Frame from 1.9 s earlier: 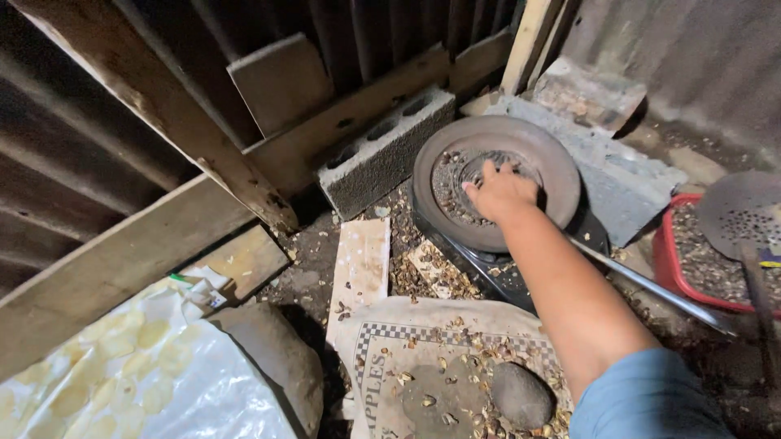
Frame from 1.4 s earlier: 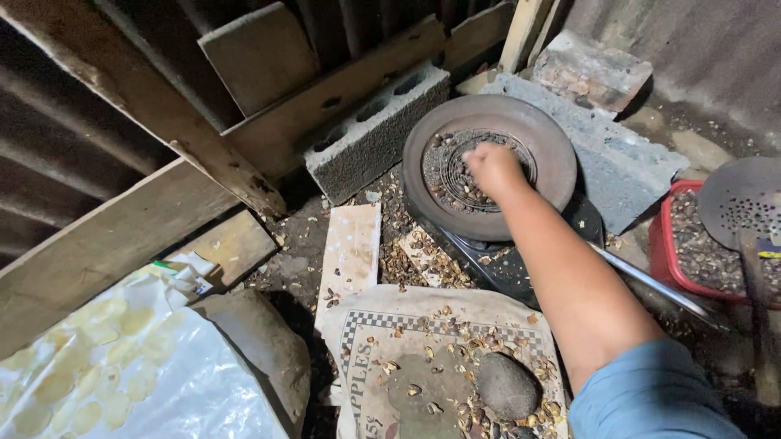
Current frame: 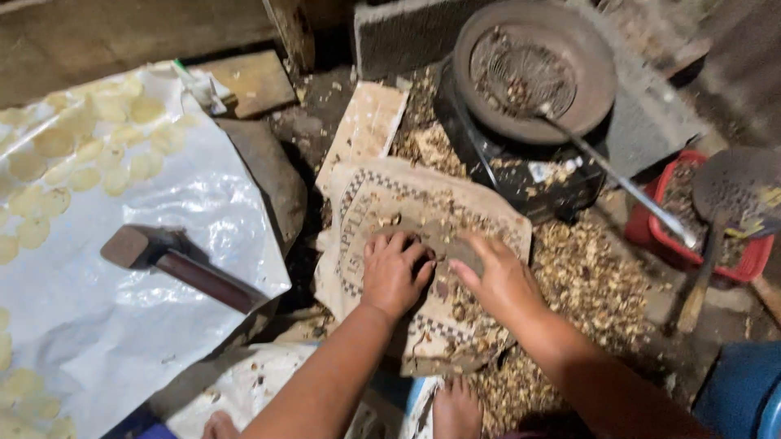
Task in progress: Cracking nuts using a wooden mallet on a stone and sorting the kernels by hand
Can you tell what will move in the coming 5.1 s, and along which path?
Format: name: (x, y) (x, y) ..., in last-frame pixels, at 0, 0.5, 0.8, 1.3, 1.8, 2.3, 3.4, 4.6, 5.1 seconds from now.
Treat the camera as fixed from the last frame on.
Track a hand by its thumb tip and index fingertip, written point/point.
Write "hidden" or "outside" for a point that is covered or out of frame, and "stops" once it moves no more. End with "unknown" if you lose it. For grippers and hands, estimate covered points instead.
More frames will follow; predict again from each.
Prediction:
round grey stone: (465, 257) (445, 251) (428, 255) (439, 257) (432, 243) (426, 244) (412, 240) (411, 249) (417, 236)
handful of nuts with pale kernels: hidden hidden hidden (411, 258) (413, 258) hidden (411, 271) (383, 255) (388, 275)
left hand: (428, 268)/(423, 260) (416, 255)/(414, 251) (410, 257)/(409, 247) (416, 259)/(405, 252) (413, 258)/(406, 252) (399, 255)/(395, 249) (403, 258)/(395, 244) (390, 254)/(388, 248) (381, 256)/(382, 242)
right hand: (458, 266)/(459, 236) (441, 262)/(446, 237) (422, 262)/(426, 235) (429, 268)/(434, 240) (421, 253)/(426, 224) (419, 251)/(420, 228) (411, 254)/(413, 225) (405, 259)/(407, 234) (409, 243)/(420, 218)

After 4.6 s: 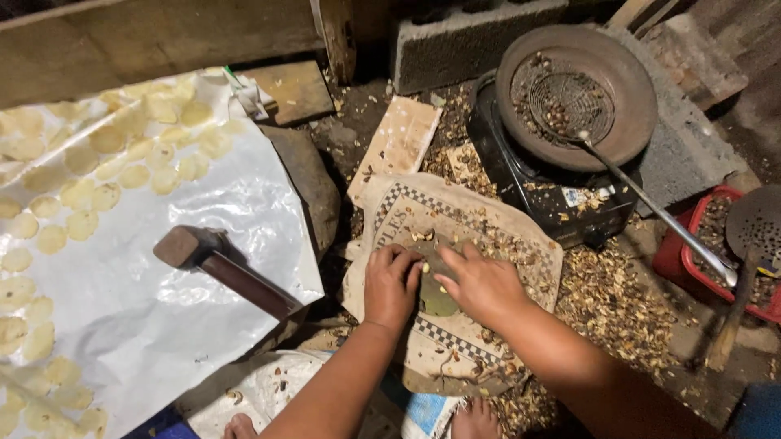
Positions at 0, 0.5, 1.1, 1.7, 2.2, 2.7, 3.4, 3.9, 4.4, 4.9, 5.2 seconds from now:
round grey stone: (444, 261) (450, 248) (429, 254) (447, 261) (451, 250) (447, 242) (436, 248) (428, 256) (434, 251) (431, 253) (431, 245)
handful of nuts with pale kernels: (425, 267) (436, 289) stops
left hand: (422, 265)/(421, 258) (413, 266)/(415, 253) (410, 274)/(408, 256) (418, 266)/(417, 260) (426, 266)/(422, 258) (422, 266)/(420, 255) (417, 262)/(416, 255) (413, 273)/(409, 261) (403, 276)/(412, 260) (412, 267)/(402, 237) (410, 276)/(404, 243)
right hand: (440, 272)/(443, 246) (445, 256)/(456, 232) (428, 267)/(430, 239) (444, 275)/(451, 252) (446, 263)/(448, 235) (441, 252)/(452, 230) (435, 262)/(438, 241) (429, 267)/(426, 237) (434, 257)/(440, 236) (429, 265)/(433, 239) (422, 257)/(431, 233)

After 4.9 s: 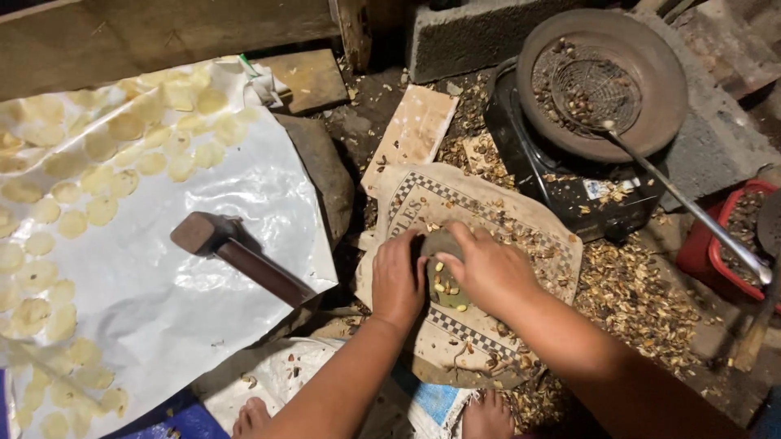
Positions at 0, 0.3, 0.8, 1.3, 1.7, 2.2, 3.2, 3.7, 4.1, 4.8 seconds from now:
round grey stone: (443, 246) (443, 238) (491, 243) (511, 254) (521, 241) stops
left hand: (424, 260)/(414, 229) (421, 269)/(416, 236) (436, 305)/(434, 293) (457, 241)/(460, 234) (431, 252)/(431, 249) (417, 301)/(418, 290) (361, 425)/(358, 429) outside outside/(339, 435) (429, 305)/(444, 301)
right hand: (441, 258)/(445, 232) (435, 249)/(443, 226) (481, 250)/(492, 229) (510, 256)/(519, 235) (501, 281)/(488, 272) (483, 296)/(476, 291) (495, 292)/(480, 281) (524, 283)/(514, 290) (501, 283)/(489, 273) (484, 313)/(474, 303)

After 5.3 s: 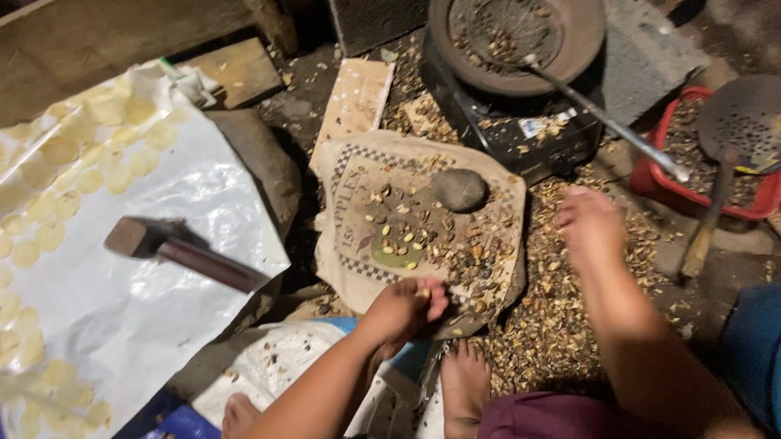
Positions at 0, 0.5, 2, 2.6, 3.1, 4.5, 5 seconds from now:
handful of nuts with pale kernels: (400, 240) (400, 240) (400, 240) (400, 240) (343, 272) (365, 281) hidden
left hand: (426, 287)/(438, 284) (381, 270)/(394, 281) (367, 214)/(375, 215) (379, 228)/(379, 221) (333, 248)/(355, 227) (356, 258)/(375, 251) (158, 186)/(176, 191)
right hand: (564, 195)/(559, 195) (438, 252)/(433, 248) (418, 234)/(412, 236) (425, 221)/(414, 215) (402, 237)/(399, 232) (401, 266)/(392, 256) (236, 203)/(235, 195)

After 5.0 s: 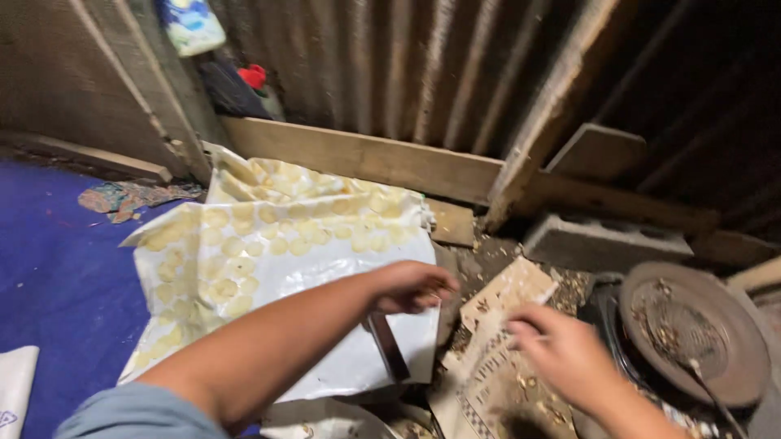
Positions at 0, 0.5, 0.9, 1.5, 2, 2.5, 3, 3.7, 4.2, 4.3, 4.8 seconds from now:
dark brown square-headed mallet: (383, 334) (378, 297) (368, 262) (338, 236) (342, 253) (343, 236) (340, 254) (334, 239) (320, 256) (320, 248) (322, 268)
left hand: (445, 284)/(450, 292) (314, 264)/(314, 257) (325, 250)/(326, 247) (307, 250)/(309, 236) (302, 266)/(298, 249) (311, 256)/(310, 255) (301, 263)/(298, 259) (303, 261)/(301, 259) (280, 272)/(288, 260) (283, 268)/(291, 250) (272, 266)/(272, 264)
right hand: (516, 337)/(507, 328) (363, 301)/(377, 300) (354, 259)/(369, 266) (319, 234)/(343, 238) (325, 256)/(349, 251) (322, 236)/(344, 240) (327, 258)/(351, 255) (316, 242)/(339, 245) (305, 262)/(330, 257) (303, 246)/(324, 251) (313, 274)/(339, 261)

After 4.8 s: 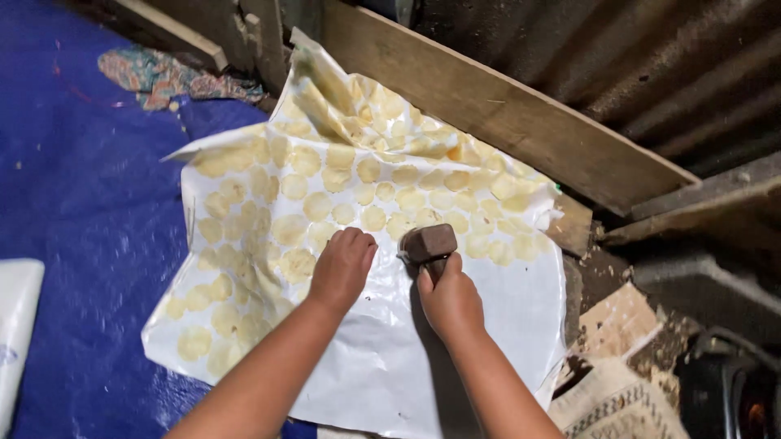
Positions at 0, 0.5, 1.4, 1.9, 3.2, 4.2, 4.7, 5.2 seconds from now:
dark brown square-headed mallet: (434, 263) (529, 207) (513, 218) (422, 257) (375, 249) (372, 263) (460, 311) (487, 335)
left hand: (376, 246)/(376, 243) (391, 255)/(394, 229) (381, 261)/(379, 236) (349, 249)/(357, 234) (315, 273)/(319, 264) (267, 255)/(254, 228) (317, 237)/(302, 202) unknown
right hand: (429, 273)/(458, 261) (497, 218)/(508, 220) (465, 239)/(470, 243) (405, 263)/(427, 271) (371, 266)/(392, 259) (362, 284)/(389, 277) (441, 321)/(463, 313) outside

